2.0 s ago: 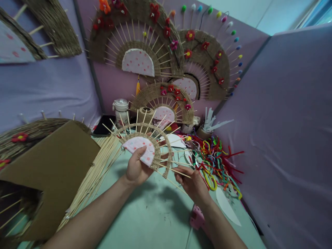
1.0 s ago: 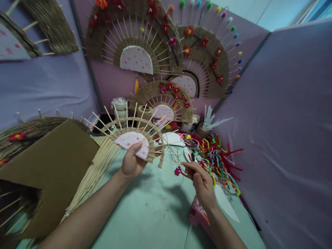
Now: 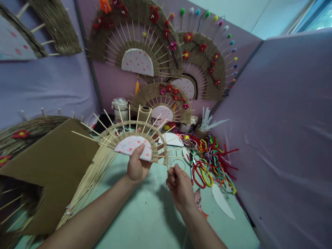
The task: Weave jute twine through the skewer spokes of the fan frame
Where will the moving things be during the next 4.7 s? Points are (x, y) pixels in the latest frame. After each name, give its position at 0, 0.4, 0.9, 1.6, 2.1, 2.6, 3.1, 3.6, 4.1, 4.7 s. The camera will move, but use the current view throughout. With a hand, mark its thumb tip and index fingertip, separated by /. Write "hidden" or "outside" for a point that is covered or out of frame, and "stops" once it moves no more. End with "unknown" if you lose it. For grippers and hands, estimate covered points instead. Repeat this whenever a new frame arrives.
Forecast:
semicircular skewer fan frame: (136, 137) (139, 137) (136, 136) (149, 141) (152, 144) (152, 145) (150, 142) (153, 143) (157, 147) (158, 148)
jute twine strand: (173, 166) (174, 164) (169, 165) (178, 165) (180, 165) (179, 164) (187, 163) (192, 161) (184, 161) (182, 160)
left hand: (147, 144)/(142, 129) (162, 151)/(163, 140) (160, 148)/(164, 145) (164, 156)/(171, 157) (168, 162)/(173, 154) (167, 164)/(173, 155) (165, 162)/(170, 152) (166, 164)/(171, 155) (167, 169)/(175, 159) (167, 169)/(176, 160)
right hand: (176, 164)/(170, 173) (177, 162)/(173, 170) (171, 169)/(168, 168) (180, 165)/(179, 169) (181, 164)/(180, 167) (180, 164)/(179, 166) (189, 167)/(188, 166) (195, 163)/(194, 164) (184, 160)/(184, 164) (182, 159)/(182, 163)

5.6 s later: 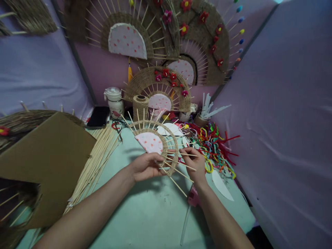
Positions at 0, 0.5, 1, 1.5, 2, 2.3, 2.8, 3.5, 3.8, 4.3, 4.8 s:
semicircular skewer fan frame: (157, 140) (157, 140) (158, 139) (156, 139) (160, 141) (163, 144) (162, 143) (162, 144) (163, 146) (165, 148) (163, 147)
jute twine strand: (181, 151) (182, 151) (183, 151) (191, 149) (192, 147) (186, 146) (187, 145) (192, 146) (197, 144) (184, 142) (183, 141)
left hand: (164, 160)/(175, 153) (163, 161)/(174, 154) (162, 161)/(175, 152) (161, 160)/(172, 151) (161, 164)/(175, 157) (163, 169)/(178, 164) (159, 169)/(177, 153) (156, 167)/(174, 154) (155, 169)/(175, 158) (155, 174)/(177, 164) (156, 168)/(170, 161)
right hand: (181, 150)/(181, 154) (182, 150)/(182, 155) (183, 151)/(186, 156) (194, 152)/(194, 151) (194, 147)/(193, 149) (186, 145)/(187, 149) (188, 145)/(188, 147) (194, 147)/(196, 149) (199, 145)/(199, 146) (184, 142)/(184, 145) (183, 142)/(184, 144)

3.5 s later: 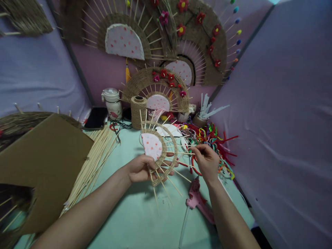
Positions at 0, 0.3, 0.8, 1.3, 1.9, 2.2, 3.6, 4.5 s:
semicircular skewer fan frame: (159, 145) (161, 147) (163, 150) (160, 148) (154, 154) (154, 156) (158, 166) (153, 171)
jute twine strand: (190, 147) (195, 145) (182, 143) (181, 142) (175, 147) (179, 147) (179, 149) (181, 152)
left hand: (154, 169)/(172, 155) (152, 171)/(172, 159) (152, 176)/(175, 165) (153, 170)/(167, 162) (147, 149)/(163, 149) (148, 150)/(160, 152) (150, 153)/(170, 155) (154, 160)/(157, 161)
right hand: (192, 148)/(194, 150) (197, 146)/(197, 147) (182, 143)/(182, 146) (181, 143)/(182, 145) (175, 147)/(176, 149) (181, 147)/(184, 151) (180, 149)/(178, 151) (183, 152)/(184, 155)

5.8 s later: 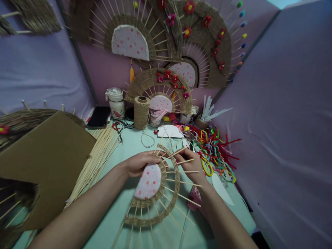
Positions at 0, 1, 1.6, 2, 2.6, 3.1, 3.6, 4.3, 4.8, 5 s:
semicircular skewer fan frame: (158, 185) (155, 196) (155, 194) (155, 194) (155, 195) (157, 192) stops
jute twine strand: (176, 156) (175, 156) (182, 145) (174, 140) (161, 148) (163, 147) (166, 144) (167, 134) (152, 142) (151, 146)
left hand: (163, 160)/(168, 158) (161, 172)/(170, 163) (161, 171)/(171, 162) (162, 171)/(171, 164) (163, 172)/(171, 165) (163, 157)/(168, 156) (164, 159)/(169, 155) (164, 158)/(169, 156) (165, 158)/(169, 158) (166, 157)/(171, 162)
right hand: (175, 154)/(175, 157) (174, 155)/(176, 159) (187, 145)/(183, 146) (176, 139)/(175, 140) (159, 150)/(160, 152) (162, 147)/(163, 149) (165, 143)/(168, 145) (169, 132)/(168, 131) (153, 143)/(154, 142) (151, 148)/(153, 148)

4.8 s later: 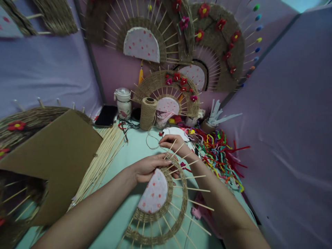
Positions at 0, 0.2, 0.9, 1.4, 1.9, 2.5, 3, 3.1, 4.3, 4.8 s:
semicircular skewer fan frame: (164, 196) (165, 197) (163, 194) (163, 194) (162, 193) (163, 196) (159, 197) (158, 195) (159, 187) (155, 189)
jute twine strand: (159, 144) (158, 149) (175, 151) (182, 144) (185, 145) (183, 166) (181, 164) (181, 163) (185, 154) (178, 161)
left hand: (173, 162)/(177, 162) (173, 161)/(178, 167) (170, 151)/(172, 162) (171, 152)/(169, 154) (170, 151)/(169, 152) (171, 153)/(173, 153) (171, 152)/(174, 156) (170, 152)/(173, 156) (163, 144)/(166, 145) (162, 153)/(166, 148)
right hand: (160, 145)/(161, 144) (157, 150)/(159, 150) (176, 151)/(178, 153) (184, 142)/(186, 146) (187, 144)/(188, 147) (195, 155)/(186, 168) (193, 153)/(182, 165) (194, 152)/(182, 164) (199, 150)/(186, 157) (186, 152)/(180, 163)

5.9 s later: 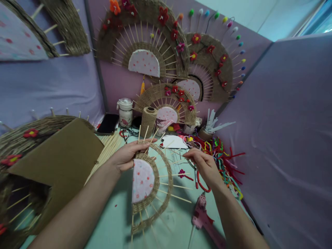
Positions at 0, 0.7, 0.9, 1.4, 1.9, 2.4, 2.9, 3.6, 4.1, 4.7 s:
semicircular skewer fan frame: (153, 183) (159, 179) (160, 178) (159, 180) (151, 174) (145, 173) (150, 168) (168, 152) (161, 153) (153, 144)
jute twine strand: (182, 156) (176, 158) (179, 157) (177, 162) (174, 160) (180, 156) (175, 163) (190, 150) (184, 154) (184, 150)
left hand: (151, 147)/(156, 141) (155, 147)/(159, 140) (156, 150)/(161, 145) (152, 143)/(166, 143) (143, 140)/(153, 142) (138, 138)/(148, 139) (137, 135)/(146, 134) (147, 150)/(164, 147) (160, 156)/(164, 139) (153, 149)/(156, 132)
right hand: (193, 153)/(184, 158) (176, 154)/(177, 164) (179, 153)/(179, 164) (182, 154)/(177, 165) (194, 152)/(176, 161) (196, 155)/(183, 157) (190, 155)/(177, 163) (192, 148)/(190, 154) (195, 150)/(185, 155) (192, 156)/(185, 152)

